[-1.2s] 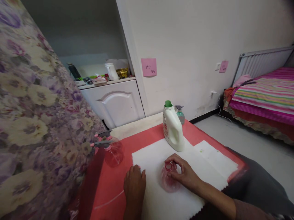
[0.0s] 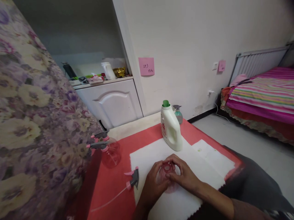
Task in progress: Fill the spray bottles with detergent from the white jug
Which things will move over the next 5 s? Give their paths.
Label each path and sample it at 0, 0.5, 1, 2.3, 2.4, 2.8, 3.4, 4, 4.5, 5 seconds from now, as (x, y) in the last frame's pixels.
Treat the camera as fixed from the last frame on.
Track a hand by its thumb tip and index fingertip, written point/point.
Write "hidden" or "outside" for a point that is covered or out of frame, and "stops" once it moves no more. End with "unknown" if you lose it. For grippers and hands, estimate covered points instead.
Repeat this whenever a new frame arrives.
clear pink spray bottle body: (167, 176) (167, 174) (168, 173) (168, 177) (168, 177) (167, 179) (168, 179) (168, 180) (168, 181) (168, 183)
white detergent jug with green spout: (170, 128) (170, 128) (170, 128) (170, 128) (170, 128) (170, 128) (169, 129) (178, 137) (211, 165) (225, 172)
left hand: (170, 179)/(168, 164) (169, 179)/(169, 163) (169, 177)/(168, 163) (170, 180)/(168, 164) (170, 180)/(168, 164) (171, 183)/(169, 166) (171, 185)/(169, 166) stops
right hand: (168, 175)/(165, 166) (167, 175)/(163, 165) (166, 175)/(162, 164) (180, 135)/(181, 130) (178, 135)/(179, 130) (172, 132)/(172, 130) (169, 132)/(173, 134) (179, 131)/(183, 132) (205, 153)/(202, 145) (216, 161)/(196, 148)

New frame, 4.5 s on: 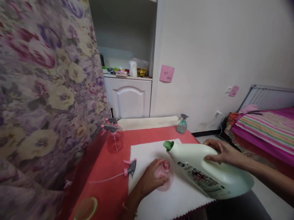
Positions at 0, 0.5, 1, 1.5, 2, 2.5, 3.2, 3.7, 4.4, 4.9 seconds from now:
white detergent jug with green spout: (209, 170) (222, 176) (222, 173) (221, 171) (221, 170) stops
right hand: (205, 159)/(204, 152) (215, 166)/(198, 152) (215, 167)/(195, 153) (214, 164)/(196, 155) (215, 163)/(194, 154) (214, 162)/(193, 152) (215, 160)/(194, 152) (214, 160)/(195, 154) (214, 160)/(195, 152) (215, 161)/(193, 153)

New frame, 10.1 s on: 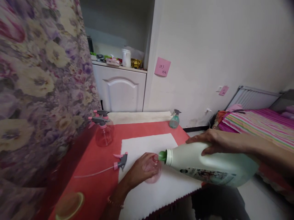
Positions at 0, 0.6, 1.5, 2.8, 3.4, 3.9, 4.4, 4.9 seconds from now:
clear pink spray bottle body: (152, 169) (153, 169) (152, 169) (158, 171) (158, 169) (158, 169) (158, 169) (160, 168)
grey and pink spray head with tube: (122, 161) (122, 161) (122, 161) (122, 162) (131, 147) (137, 135) (150, 139) (159, 151)
white detergent jug with green spout: (210, 163) (202, 163) (161, 128) stops
left hand: (156, 172)/(159, 157) (155, 173)/(158, 156) (152, 179)/(155, 156) (114, 165)/(117, 165) (127, 154)/(127, 150) (143, 142)/(139, 139) (155, 146)/(151, 141) (159, 160)/(162, 154)
right hand: (204, 156)/(187, 148) (199, 151)/(187, 138) (164, 134)/(170, 123) (160, 183)/(159, 158) (159, 184)/(158, 156) (159, 182)/(158, 156) (159, 181)/(158, 156) (160, 180)/(158, 153)

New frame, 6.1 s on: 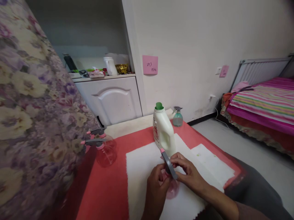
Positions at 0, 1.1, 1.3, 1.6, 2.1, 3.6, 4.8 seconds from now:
left hand: (170, 177)/(170, 167) (171, 167)/(167, 169) stops

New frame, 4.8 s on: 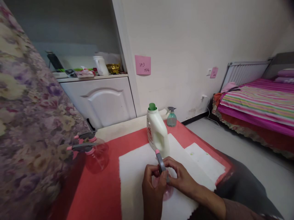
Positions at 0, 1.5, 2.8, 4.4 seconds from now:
clear pink spray bottle body: (165, 187) (170, 179) (168, 174) (177, 127)
grey and pink spray head with tube: (162, 164) (167, 160) (167, 158) (177, 116)
left hand: (163, 171)/(161, 172) (159, 177)/(161, 175) (153, 178)/(154, 182) unknown
right hand: (163, 178)/(160, 172) (182, 178)/(174, 167) (170, 185)/(170, 160) (176, 130)/(179, 121)

